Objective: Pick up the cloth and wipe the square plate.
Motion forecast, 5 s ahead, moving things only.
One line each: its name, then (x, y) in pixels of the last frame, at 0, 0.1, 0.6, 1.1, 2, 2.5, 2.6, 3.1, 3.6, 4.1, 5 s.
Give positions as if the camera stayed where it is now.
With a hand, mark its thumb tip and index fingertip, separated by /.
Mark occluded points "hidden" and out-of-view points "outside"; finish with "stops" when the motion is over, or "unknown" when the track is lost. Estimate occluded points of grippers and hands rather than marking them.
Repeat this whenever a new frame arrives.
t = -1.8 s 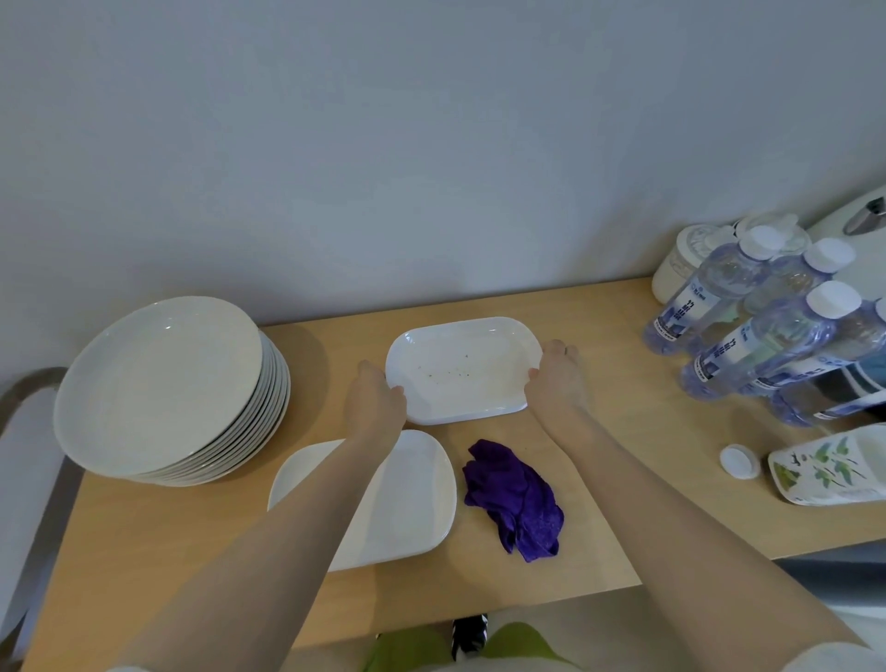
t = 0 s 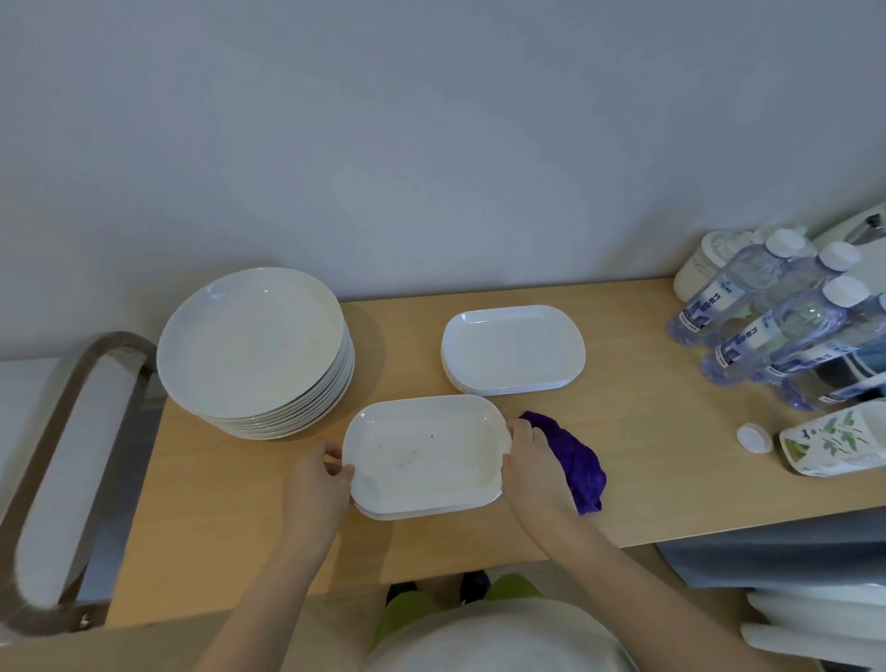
purple cloth: (572, 461) (572, 461) (534, 439) (432, 421) (422, 410) (355, 441) (360, 452) (451, 426) (349, 429) (459, 418) (378, 473)
left hand: (347, 467)/(349, 458) (345, 465)/(347, 456) (347, 471)/(345, 460) (348, 468)/(354, 429) (349, 468)/(356, 422) (353, 467)/(361, 427) (352, 474)/(363, 424) (343, 481)/(365, 422) (347, 476)/(363, 437) (346, 476)/(357, 426) (357, 470)/(343, 445)
right hand: (511, 453)/(506, 427) (516, 453)/(503, 428) (537, 462)/(555, 428) (443, 439)/(438, 404) (440, 420)/(440, 385) (371, 463)/(368, 423) (382, 478)/(373, 435) (464, 443)/(472, 407) (355, 454)/(365, 420) (467, 426)/(479, 404) (382, 481)/(379, 448)

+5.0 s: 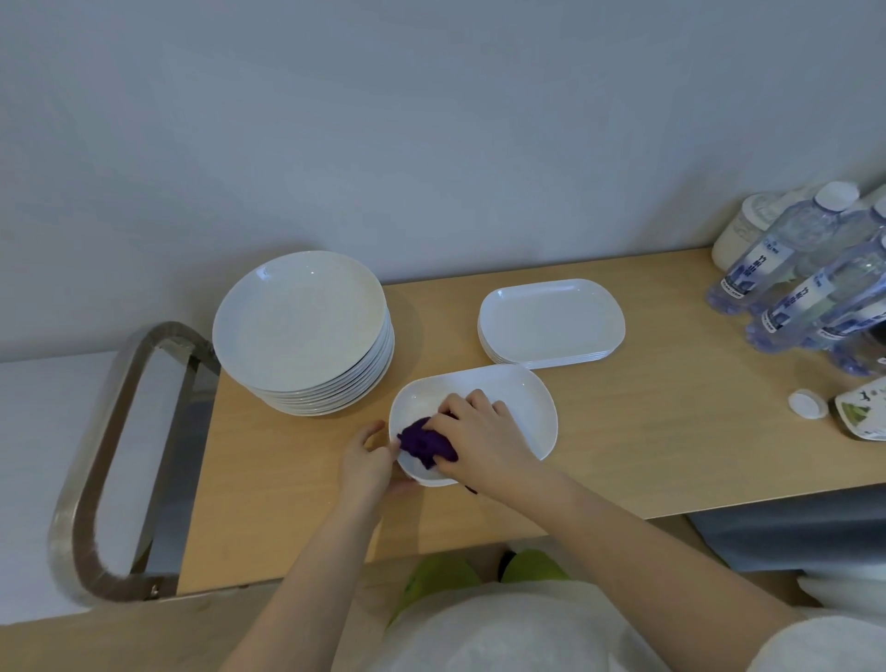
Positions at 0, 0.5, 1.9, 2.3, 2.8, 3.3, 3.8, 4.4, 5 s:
purple cloth: (426, 442) (496, 387) (449, 386) (403, 412) (499, 393) (398, 421) (512, 405) (629, 408) (598, 426)
left hand: (404, 443)/(388, 421) (399, 444)/(396, 406) (394, 445)/(407, 406) (392, 445)/(410, 415) (393, 449)/(414, 412) (388, 450)/(414, 416) (390, 446)/(407, 404) (410, 440)/(410, 406) (532, 486)/(564, 466)
right hand: (429, 452)/(424, 421) (496, 393)/(508, 371) (449, 391)/(466, 372) (407, 430)/(417, 400) (505, 402)/(518, 385) (410, 443)/(418, 418) (557, 452)/(542, 420) (642, 399)/(633, 388) (615, 398)/(622, 374)

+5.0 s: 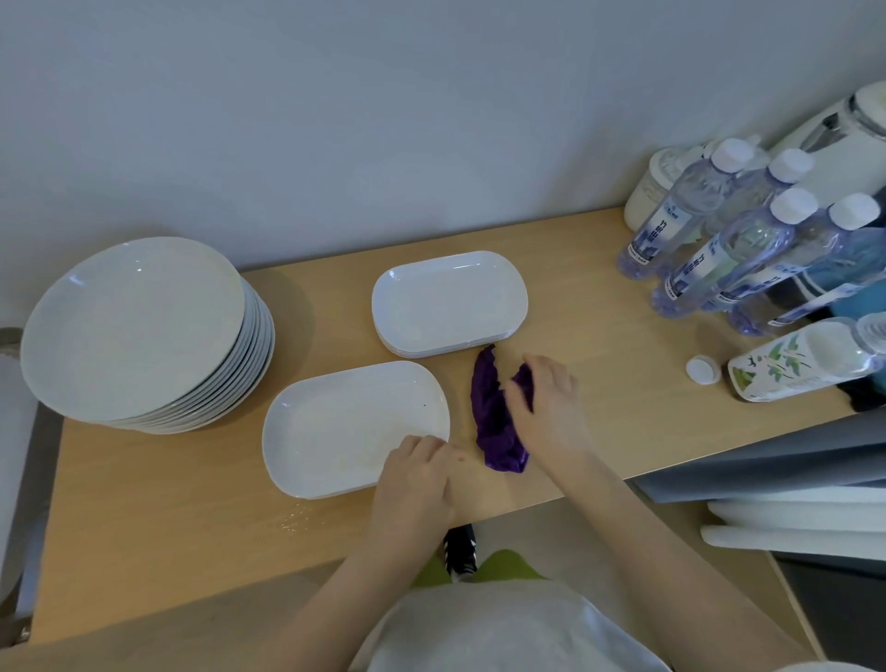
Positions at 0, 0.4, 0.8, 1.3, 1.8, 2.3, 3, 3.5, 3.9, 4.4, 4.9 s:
purple cloth: (497, 413) (460, 404) (507, 424) (507, 427) (448, 476) (277, 525) (204, 497) (218, 518) (436, 481) (479, 424) (329, 420)
left hand: (424, 487)/(458, 462) (402, 492)/(419, 453) (407, 486)/(420, 457) (358, 483)/(364, 463) (272, 509)/(290, 466) (192, 582)/(215, 533) (133, 577)/(138, 539) (117, 556)/(120, 520) (204, 536)/(220, 495) (300, 430)/(260, 403) (282, 450)/(266, 400)
right hand: (512, 384)/(523, 355) (444, 439)/(462, 391) (510, 457)/(521, 409) (507, 460)/(505, 417) (442, 516)/(447, 468) (260, 573)/(274, 517) (194, 534)/(207, 472) (232, 580)/(204, 549) (447, 550)/(422, 506) (470, 423)/(462, 386) (345, 454)/(331, 439)

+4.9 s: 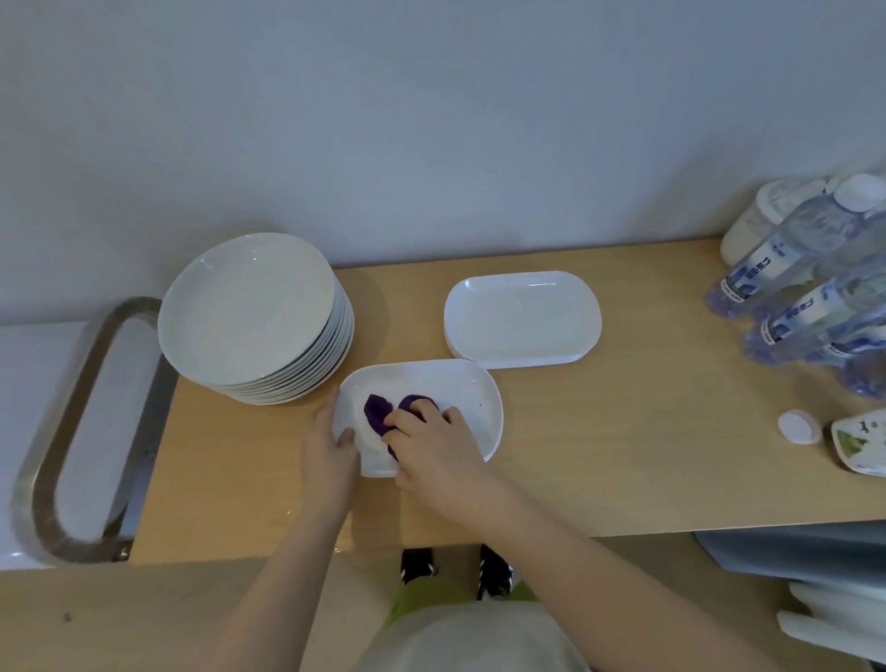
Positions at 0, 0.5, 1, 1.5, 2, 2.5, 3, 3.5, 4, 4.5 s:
purple cloth: (392, 414) (450, 376) (446, 430) (405, 425) (460, 438) (391, 440) (475, 417) (374, 441) (389, 437) (568, 440)
left hand: (346, 434)/(338, 387) (343, 432)/(340, 389) (344, 428)/(331, 379) (337, 423)/(335, 376) (336, 434)/(353, 384) (340, 433)/(337, 395) (340, 438)/(359, 389) (348, 433)/(356, 390) (328, 434)/(343, 409) (364, 423)/(348, 397)
right hand: (402, 449)/(391, 432) (474, 444)/(456, 410) (426, 414)/(450, 404) (396, 409)/(392, 384) (451, 417)/(457, 401) (372, 431)/(373, 399) (469, 411)/(464, 382) (353, 469)/(357, 398) (374, 423)/(384, 384) (555, 427)/(567, 384)

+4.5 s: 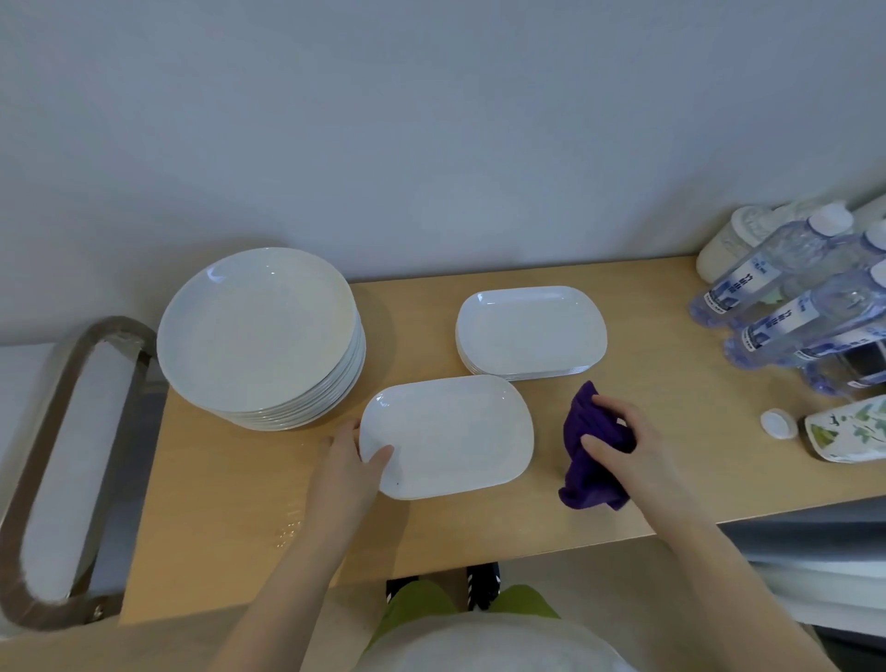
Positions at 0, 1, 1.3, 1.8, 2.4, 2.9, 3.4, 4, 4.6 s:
white rectangular plate: (532, 331) (532, 330) (530, 331) (529, 331) (532, 330) (534, 327) (533, 308) (449, 406) (440, 434)
left hand: (388, 444)/(365, 418) (470, 326)/(463, 311) (463, 323)/(461, 310) (465, 333)/(460, 316) (473, 329)/(466, 323) (478, 323)/(468, 317) (458, 299)/(462, 296) (369, 410)/(378, 387) (365, 439)/(380, 405)
right hand: (583, 437)/(593, 395) (586, 328)/(606, 318) (588, 328)/(599, 322) (587, 324)/(594, 328) (601, 316)/(603, 323) (604, 316)/(616, 316) (608, 296)/(612, 298) (521, 390)/(537, 356) (505, 433)/(522, 392)

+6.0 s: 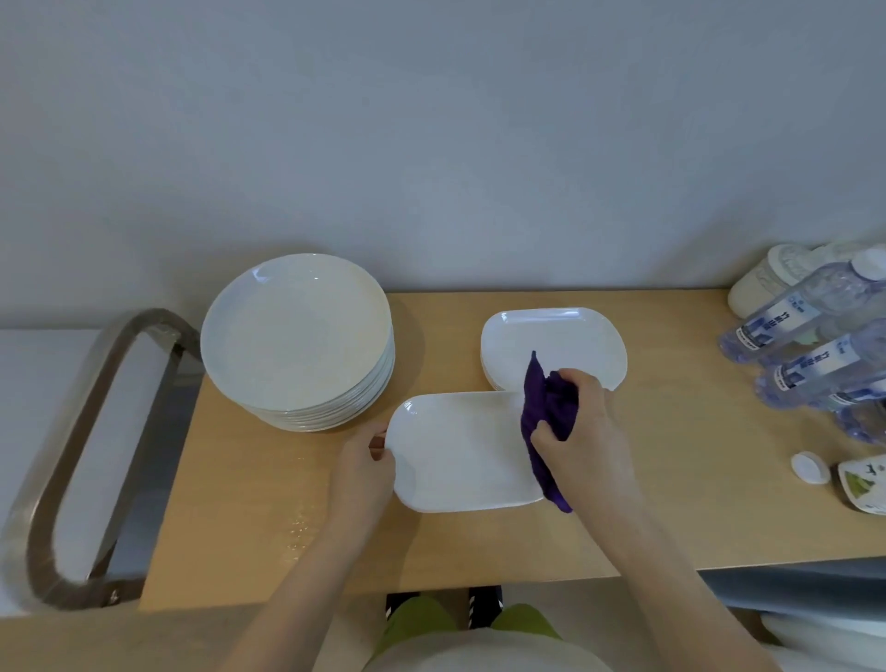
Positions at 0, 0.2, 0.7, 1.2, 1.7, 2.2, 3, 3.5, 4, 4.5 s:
purple cloth: (548, 423) (445, 418) (454, 436) (487, 415) (451, 428) (472, 450) (456, 444) (464, 438) (480, 446) (444, 434)
left hand: (390, 453)/(409, 420) (395, 447)/(410, 421) (393, 452)/(412, 415) (394, 451)/(412, 418) (391, 449)/(392, 417) (396, 458)/(415, 414) (393, 453)/(411, 412) (395, 452)/(415, 416) (392, 454)/(409, 412) (396, 449)/(410, 410)
right hand: (540, 424)/(553, 375) (446, 432)/(451, 382) (445, 489)/(437, 438) (466, 424)/(485, 372) (406, 482)/(400, 428) (510, 492)/(465, 463) (482, 468)/(490, 441) (517, 431)/(504, 420) (511, 480)/(515, 462) (472, 471)/(473, 455)

